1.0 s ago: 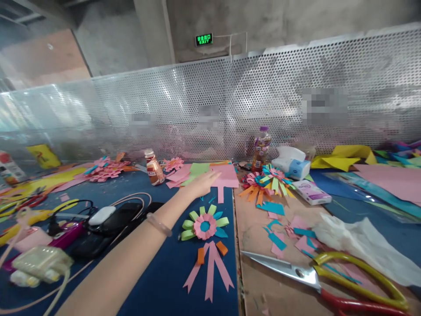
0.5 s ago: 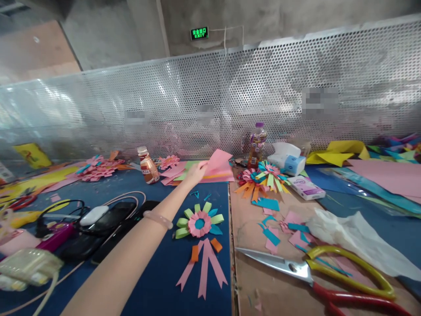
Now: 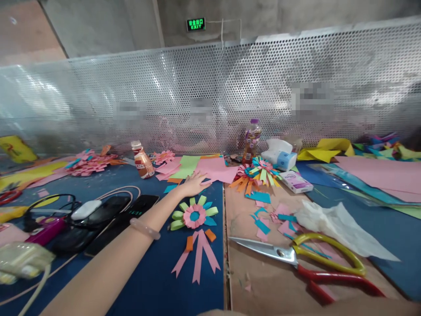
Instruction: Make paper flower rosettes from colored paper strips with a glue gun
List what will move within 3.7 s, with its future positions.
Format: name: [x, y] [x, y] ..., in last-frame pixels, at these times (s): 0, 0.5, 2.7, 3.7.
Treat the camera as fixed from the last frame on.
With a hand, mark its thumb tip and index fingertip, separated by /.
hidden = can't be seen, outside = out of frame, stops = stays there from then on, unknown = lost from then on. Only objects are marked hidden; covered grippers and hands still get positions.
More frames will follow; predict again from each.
left hand: [211, 184]/[211, 178] [200, 173]/[201, 167] [205, 213]/[205, 201] [208, 207]/[207, 199]

